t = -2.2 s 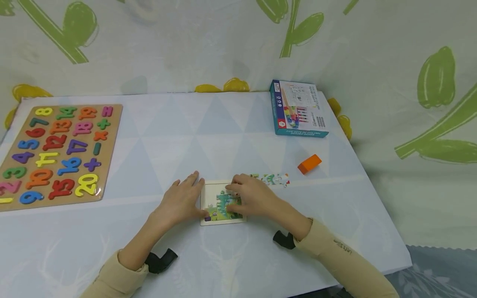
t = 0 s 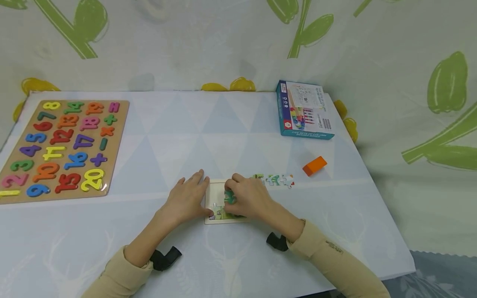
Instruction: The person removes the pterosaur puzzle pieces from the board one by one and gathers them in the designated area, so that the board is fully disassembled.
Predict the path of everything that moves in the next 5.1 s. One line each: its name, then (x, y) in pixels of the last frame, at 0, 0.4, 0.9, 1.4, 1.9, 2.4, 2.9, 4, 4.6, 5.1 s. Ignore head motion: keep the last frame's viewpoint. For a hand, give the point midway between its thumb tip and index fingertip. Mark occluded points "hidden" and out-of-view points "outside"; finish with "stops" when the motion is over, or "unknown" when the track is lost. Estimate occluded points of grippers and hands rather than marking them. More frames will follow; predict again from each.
teal center puzzle piece: (230, 197) (242, 196) (260, 194) (273, 195) (276, 196) stops
right hand: (226, 199) (240, 199) (257, 197) (269, 199) (271, 198) (273, 199) (270, 195) (233, 202) stops

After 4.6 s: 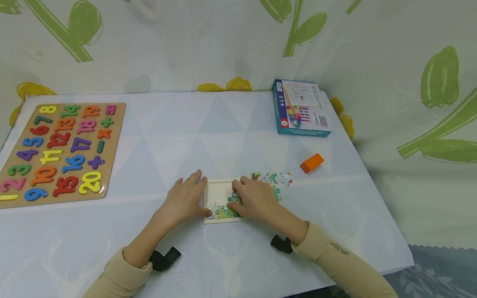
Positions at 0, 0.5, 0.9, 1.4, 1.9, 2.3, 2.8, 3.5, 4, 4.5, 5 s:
teal edge puzzle piece with red spot: (234, 198) (233, 198) (233, 198) (233, 198) (234, 197) (233, 197) (235, 199) (235, 199) (252, 194) (272, 190) (288, 190)
right hand: (231, 200) (232, 200) (232, 198) (235, 200) (232, 199) (232, 199) (232, 203) (233, 205) (247, 198) (269, 194) (284, 194)

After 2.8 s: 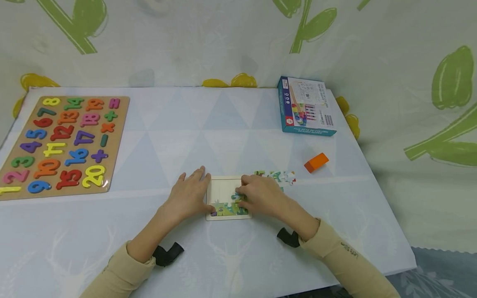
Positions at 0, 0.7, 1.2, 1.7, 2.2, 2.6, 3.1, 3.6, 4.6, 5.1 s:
teal edge puzzle piece with red spot: (238, 197) (239, 197) (256, 193) (277, 189) (293, 189) (295, 193) stops
right hand: (236, 201) (236, 203) (251, 196) (273, 193) (288, 193) (293, 196) (293, 197) (273, 196) (215, 212) (213, 214)

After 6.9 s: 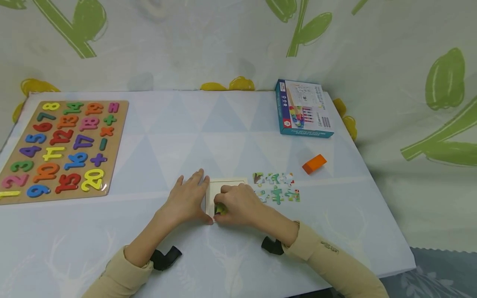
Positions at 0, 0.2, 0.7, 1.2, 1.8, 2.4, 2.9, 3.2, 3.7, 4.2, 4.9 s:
green corner puzzle piece with purple patch: (221, 209) (228, 208) (247, 209) (260, 210) (262, 212) (262, 211) hidden hidden hidden hidden hidden
right hand: (214, 213) (221, 212) (241, 213) (255, 213) (260, 218) (252, 215) (231, 211) (227, 212) stops

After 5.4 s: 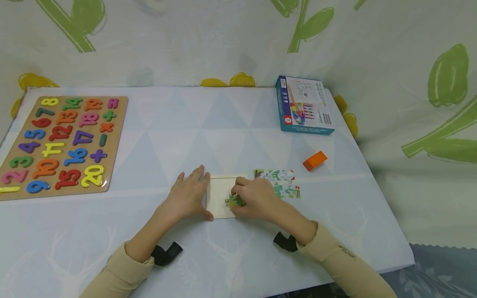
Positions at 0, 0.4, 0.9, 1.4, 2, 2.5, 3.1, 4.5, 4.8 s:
green edge puzzle piece with side tab: (236, 201) (249, 200) (270, 202) (280, 207) (281, 208) hidden hidden hidden hidden
green leafy corner puzzle piece: (242, 202) (242, 202) (242, 202) (242, 202) (242, 202) (242, 202) (242, 204) (267, 203) (276, 204)
right hand: (232, 203) (246, 203) (265, 205) (276, 210) (276, 213) (244, 204) (237, 209) (262, 208) (268, 208)

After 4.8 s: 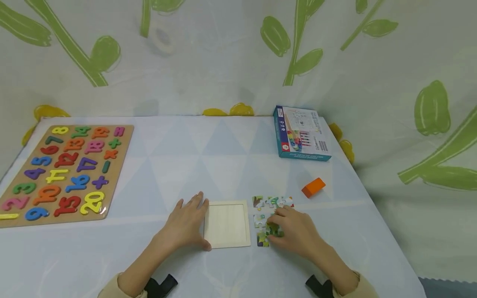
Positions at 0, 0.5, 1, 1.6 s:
green leafy corner puzzle piece: (274, 229) (282, 230) (292, 233) hidden
right hand: (267, 233) (277, 235) (288, 238) unknown

